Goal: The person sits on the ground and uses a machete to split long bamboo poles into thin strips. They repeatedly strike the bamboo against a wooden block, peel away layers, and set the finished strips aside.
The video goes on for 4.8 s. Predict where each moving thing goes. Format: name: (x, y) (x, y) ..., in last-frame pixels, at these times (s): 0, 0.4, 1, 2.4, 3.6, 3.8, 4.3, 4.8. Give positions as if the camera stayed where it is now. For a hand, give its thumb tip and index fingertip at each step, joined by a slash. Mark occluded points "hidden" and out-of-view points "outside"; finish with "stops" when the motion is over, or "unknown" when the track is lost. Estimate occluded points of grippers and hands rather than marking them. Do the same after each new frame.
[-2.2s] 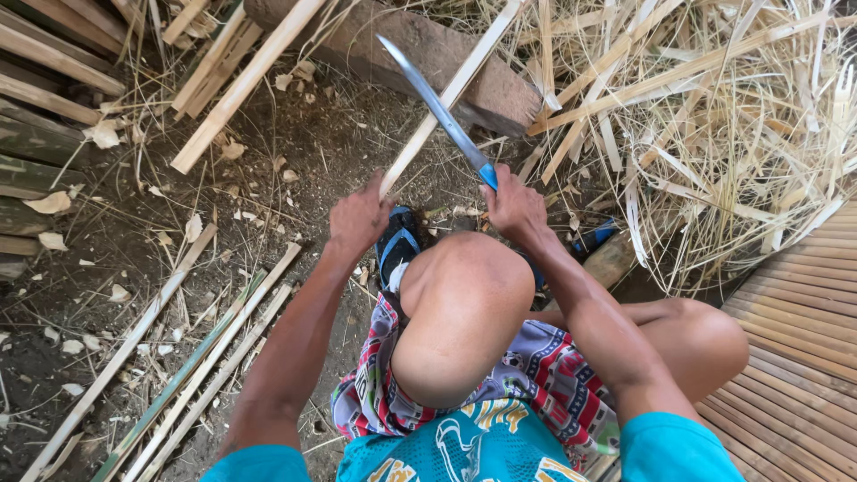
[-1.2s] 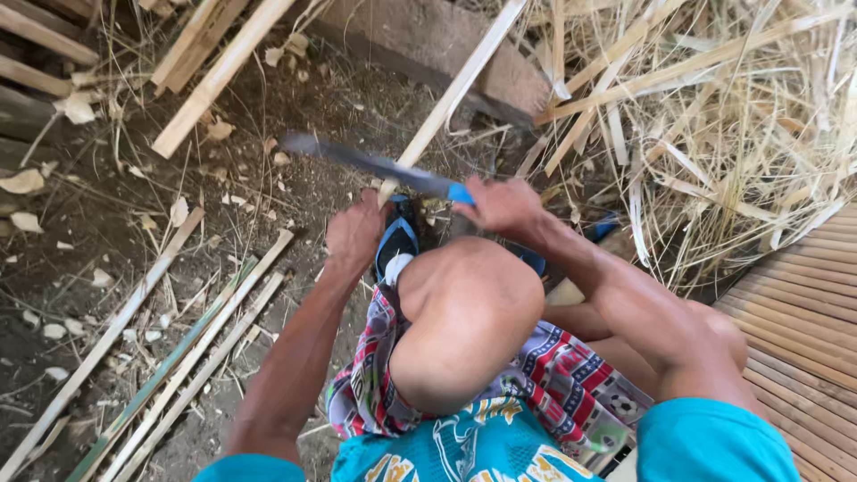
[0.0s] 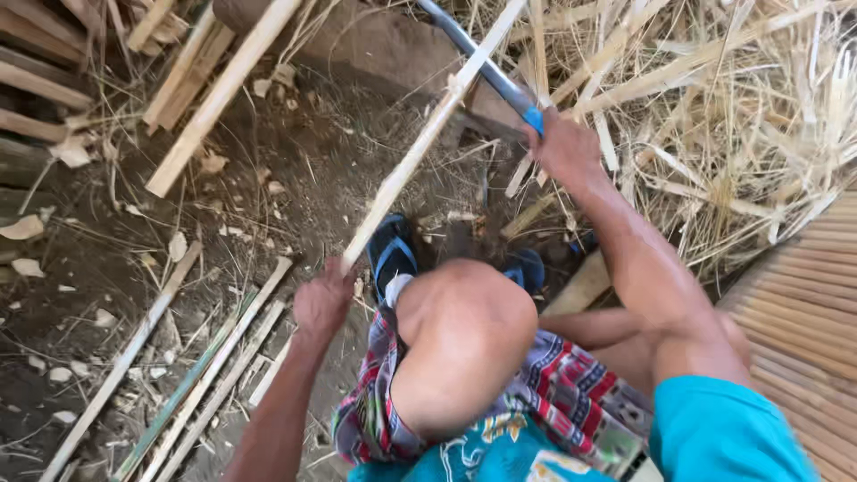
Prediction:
machete with blue handle: (487, 70) (480, 78) (437, 137) (288, 209) (421, 63) (384, 129) (406, 97) (458, 80)
long bamboo slat: (395, 185) (379, 177) (380, 139) (313, 121) (352, 183) (334, 205) (338, 211) (363, 214)
left hand: (349, 264)/(332, 247) (355, 242)/(342, 228) (339, 189)/(337, 193) (291, 38)/(292, 37) (351, 197)/(338, 173) (331, 224)/(316, 225) (346, 225)/(324, 230) (366, 228)/(348, 228)
right hand: (520, 116)/(541, 115) (526, 142)/(536, 145) (469, 186)/(476, 184) (349, 215)/(360, 191) (472, 136)/(498, 132) (451, 171)/(474, 162) (466, 163)/(481, 158) (486, 132)/(507, 136)

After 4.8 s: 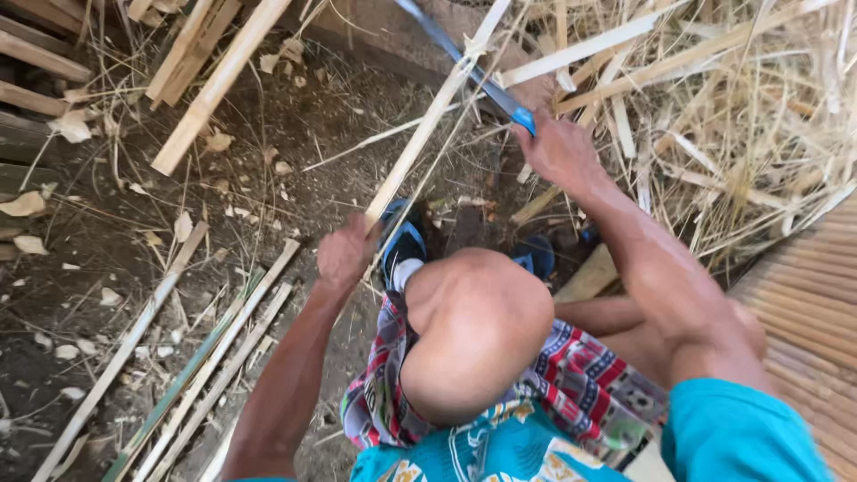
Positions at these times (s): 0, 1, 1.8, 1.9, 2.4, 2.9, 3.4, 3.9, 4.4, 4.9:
machete with blue handle: (477, 75) (447, 101) (520, 60) (497, 71) (460, 101) (469, 75) (539, 47) (549, 56) (523, 81) (461, 117)
long bamboo slat: (375, 210) (373, 198) (367, 206) (362, 209) (362, 223) (355, 227) (348, 235) (357, 230) (376, 226) (360, 228)
left hand: (378, 224)/(360, 224) (378, 209)/(373, 191) (384, 216)/(364, 200) (376, 223)/(356, 213) (365, 240)/(350, 241) (360, 249)/(345, 241) (353, 258)/(327, 250) (364, 246)/(339, 242) (383, 236)/(362, 233) (339, 274)/(329, 265)
right hand: (504, 129)/(525, 133) (494, 153)/(515, 157) (532, 121)/(547, 131) (520, 131)/(540, 134) (499, 153)/(521, 147) (502, 132)/(523, 131) (553, 94)/(577, 104) (563, 98)/(581, 114) (550, 127)/(564, 134) (511, 157)/(525, 154)

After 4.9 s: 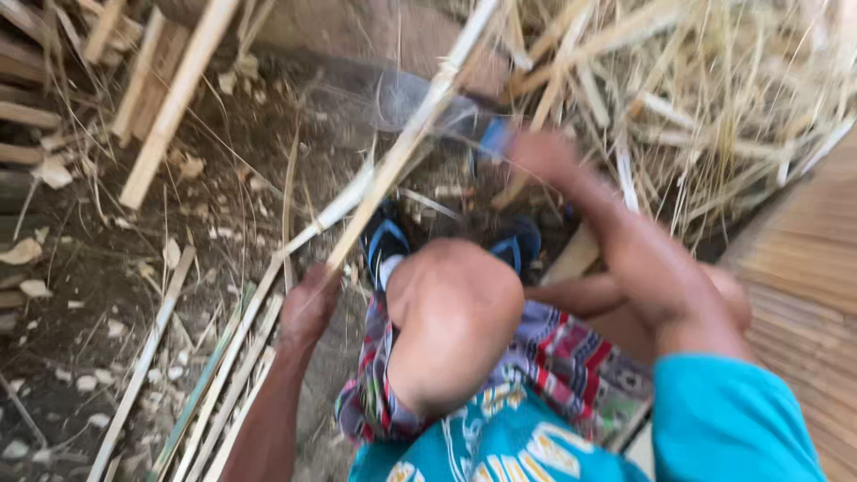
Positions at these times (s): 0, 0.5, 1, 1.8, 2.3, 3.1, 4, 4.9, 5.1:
machete with blue handle: (435, 114) (454, 69) (432, 87) (509, 52) (405, 168) (532, 45) (539, 34) (492, 59) (488, 58)
long bamboo slat: (351, 234) (387, 178) (374, 213) (359, 240) (372, 216) (357, 233) stops
left hand: (334, 282)/(324, 274) (406, 185)/(384, 175) (398, 195)/(396, 184) (357, 257)/(359, 251) (379, 226)/(372, 227) (313, 293)/(312, 279) (302, 284)/(306, 280) (313, 333)/(318, 275) (305, 275)/(304, 252)
right hand: (490, 149)/(505, 144) (502, 134)/(526, 136) (485, 142)/(510, 147) (540, 103)/(567, 102) (474, 199)/(498, 190) (533, 125)/(558, 115) (563, 73)/(584, 76) (531, 110)/(554, 106) (516, 120)/(542, 116)

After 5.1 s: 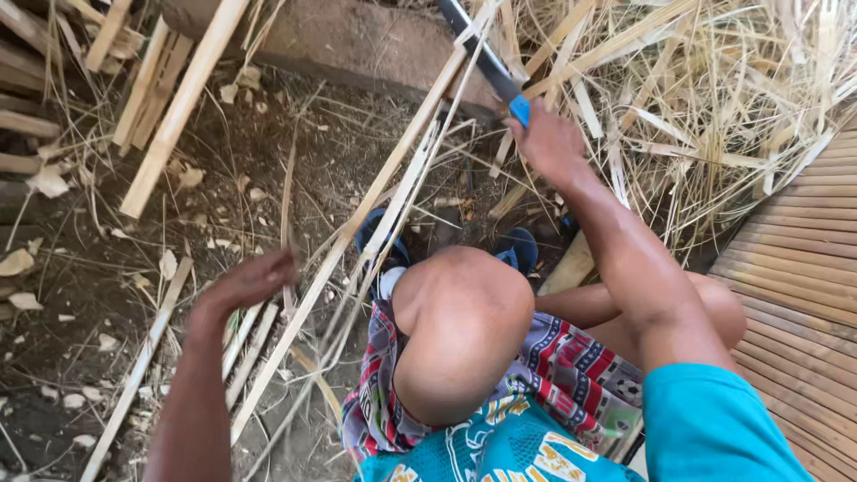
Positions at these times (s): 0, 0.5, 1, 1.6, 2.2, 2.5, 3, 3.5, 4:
machete with blue handle: (482, 56) (466, 57) (468, 38) (527, 28) (467, 57) (547, 16) (473, 48) (420, 85) (468, 54)
long bamboo slat: (351, 228) (386, 164) (353, 197) (353, 228) (403, 165) (409, 179) (361, 210) (383, 165) (372, 192)
left hand: (302, 273)/(300, 250) (393, 167)/(388, 179) (350, 216)/(346, 225) (336, 260)/(335, 258) (402, 170)/(406, 175) (403, 186)/(407, 201) (346, 231)/(350, 250) (389, 165)/(388, 169) (370, 178)/(382, 200)
right hand: (511, 117)/(535, 114) (493, 130)/(517, 133) (498, 165)/(511, 151) (545, 91)/(569, 90) (523, 108)/(535, 116) (556, 70)/(569, 83) (509, 106)/(528, 105) (471, 148)/(496, 143) (496, 107)/(520, 107)

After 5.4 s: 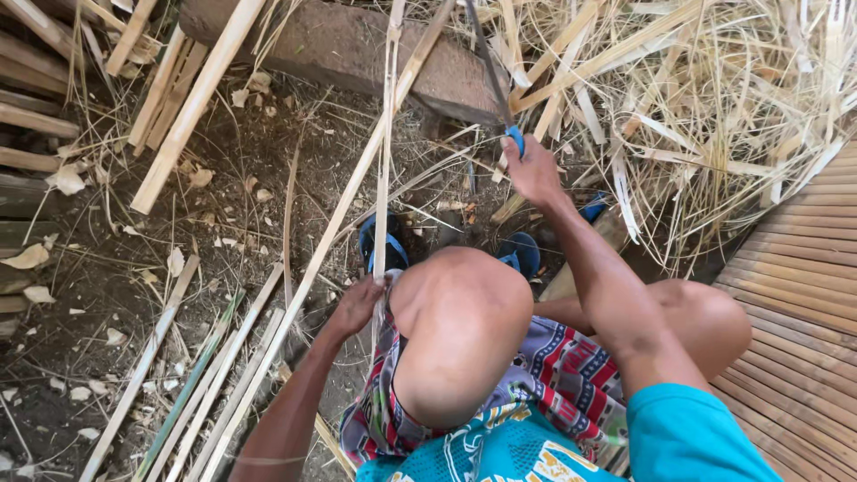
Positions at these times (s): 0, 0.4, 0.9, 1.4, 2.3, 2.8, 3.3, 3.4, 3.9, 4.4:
machete with blue handle: (491, 74) (545, 95) (552, 93) (489, 103) (530, 108) (559, 99) (515, 99) (517, 102) (502, 108) (562, 95)
thin peeled bamboo strip: (382, 214) (441, 122) (460, 134) (446, 145) (468, 147) (474, 112) (498, 104) (512, 50) hidden hidden
left hand: (382, 278)/(378, 277) (429, 136)/(410, 112) (429, 155)/(429, 142) (419, 172)/(410, 158) (408, 198)/(397, 182) (429, 148)/(425, 152) (457, 122)/(463, 137) (494, 61)/(493, 57) (392, 186)/(374, 160) (408, 173)/(408, 157)
right hand: (505, 139)/(520, 152) (526, 159)/(533, 166) (544, 171)/(545, 155) (508, 192)/(512, 198) (523, 175)/(510, 189) (528, 184)/(526, 178) (515, 184)/(507, 199) (514, 187)/(508, 203) (506, 190)/(499, 206) (535, 178)/(524, 185)

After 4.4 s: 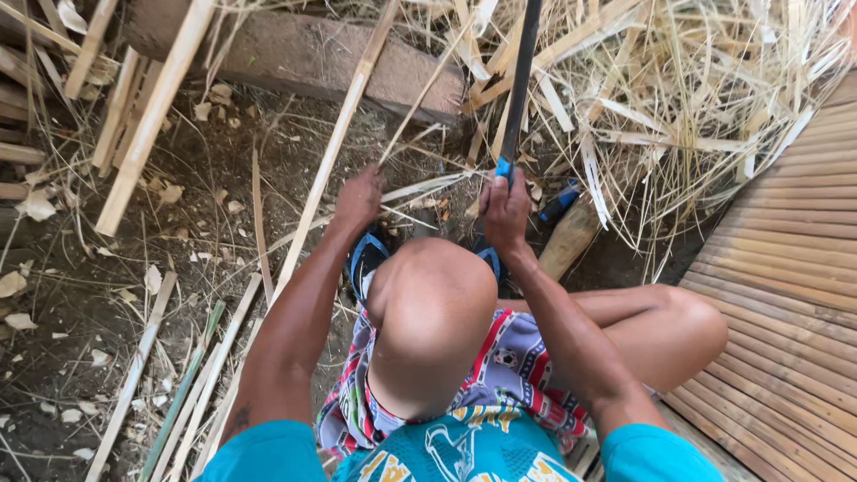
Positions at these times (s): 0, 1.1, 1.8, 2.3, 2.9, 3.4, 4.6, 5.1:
machete with blue handle: (520, 87) (504, 97) (453, 118) (474, 106) (452, 103) (458, 106) (478, 101) (464, 103)
left hand: (378, 177)/(378, 160) (377, 149)/(382, 141) (344, 229)/(350, 222) (324, 144)/(327, 151) (333, 190)/(327, 172) (363, 157)/(360, 152) (411, 77)/(407, 83) (408, 92)/(403, 95)
right hand: (500, 175)/(491, 182) (485, 180)/(474, 193) (466, 196)/(463, 210) (475, 190)/(471, 206) (462, 182)/(456, 200) (465, 188)/(458, 205) (481, 189)/(482, 198) (474, 178)/(475, 188)

